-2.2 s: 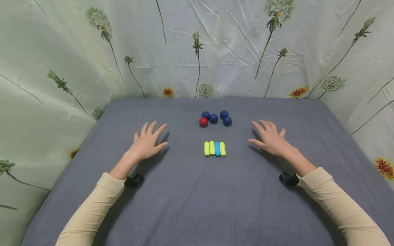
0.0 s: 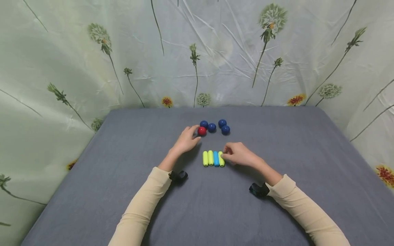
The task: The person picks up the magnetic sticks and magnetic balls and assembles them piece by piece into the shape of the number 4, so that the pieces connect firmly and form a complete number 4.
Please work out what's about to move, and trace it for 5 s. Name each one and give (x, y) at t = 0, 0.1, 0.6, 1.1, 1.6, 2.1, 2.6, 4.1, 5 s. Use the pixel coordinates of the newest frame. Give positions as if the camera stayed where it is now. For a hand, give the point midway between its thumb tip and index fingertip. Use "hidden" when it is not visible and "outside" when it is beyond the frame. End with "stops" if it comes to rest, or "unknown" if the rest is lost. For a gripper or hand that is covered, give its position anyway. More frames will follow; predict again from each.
yellow magnetic stick: (222, 159) (222, 159) (222, 161) (224, 159) (224, 151) (219, 140) (215, 137) (212, 139) (208, 136)
left hand: (199, 132) (199, 131) (202, 131) (202, 133) (202, 135) (205, 136) (206, 137) (204, 139) (201, 137)
right hand: (221, 157) (221, 157) (222, 159) (222, 160) (221, 150) (215, 139) (212, 136) (216, 136) (223, 126)

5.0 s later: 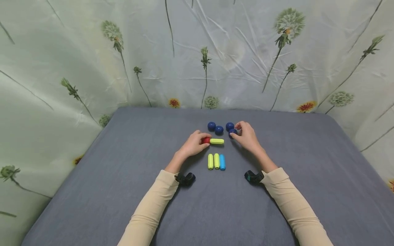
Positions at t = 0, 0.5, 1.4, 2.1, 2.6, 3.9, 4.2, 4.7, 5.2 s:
red magnetic ball: (206, 140) (206, 140) (205, 140) (205, 140) (204, 140) (201, 130) stops
yellow magnetic stick: (217, 141) (217, 141) (217, 141) (216, 142) (215, 141) (208, 137) (205, 138) stops
dark blue magnetic ball: (233, 133) (233, 133) (230, 139) (227, 142) (226, 142) (215, 145) (211, 148) (207, 149) (207, 149)
light blue magnetic stick: (222, 162) (222, 162) (222, 162) (222, 162) (222, 162) (222, 162) (222, 162) (222, 162) (229, 168)
left hand: (209, 141) (208, 141) (208, 141) (208, 141) (207, 140) (201, 132) stops
right hand: (232, 132) (232, 133) (229, 138) (225, 142) (224, 143) (215, 145) (211, 147) (206, 151) (207, 153)

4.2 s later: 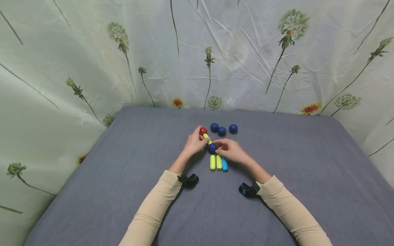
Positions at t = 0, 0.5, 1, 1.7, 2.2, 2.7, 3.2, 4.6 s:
yellow magnetic stick: (212, 163) (212, 163) (215, 163) (229, 170) (230, 170) (229, 164) (227, 156) (222, 152)
yellow magnetic stick: (219, 162) (219, 162) (220, 164) (235, 177) (239, 178) stops
light blue magnetic stick: (225, 164) (225, 164) (232, 170) (242, 179) (245, 175) stops
right hand: (213, 148) (208, 151) (209, 154) (223, 163) (225, 165) (224, 160) (222, 150) (221, 152)

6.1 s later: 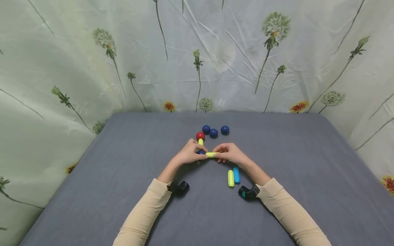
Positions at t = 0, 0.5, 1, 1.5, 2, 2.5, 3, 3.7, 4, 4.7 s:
dark blue magnetic ball: (225, 130) (225, 130) (225, 130) (225, 130) (225, 130) (225, 129) (225, 132) (229, 134) (230, 138) (229, 147)
right hand: (211, 155) (215, 154) (225, 147) (229, 135) (228, 131) (224, 129) (224, 131) (227, 134) (227, 138) (224, 149)

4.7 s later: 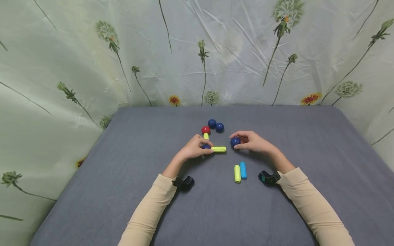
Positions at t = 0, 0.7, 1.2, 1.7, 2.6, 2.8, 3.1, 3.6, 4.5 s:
dark blue magnetic ball: (235, 142) (230, 149) (231, 149) (231, 149) (228, 152) stops
right hand: (231, 144) (228, 150) (227, 150) (227, 151) (226, 153) (226, 153) (230, 151) (238, 160) (242, 169)

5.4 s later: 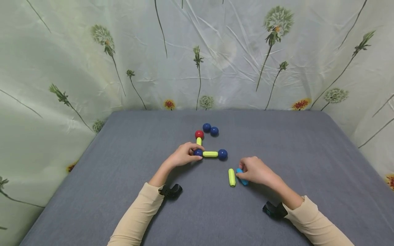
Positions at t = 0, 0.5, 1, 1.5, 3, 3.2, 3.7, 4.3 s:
light blue magnetic stick: (242, 177) (241, 170) (241, 164) (241, 158) (231, 145) (228, 143) (226, 143) (223, 144)
right hand: (239, 174) (237, 168) (237, 161) (239, 155) (229, 142) (226, 141) (224, 140) (221, 141)

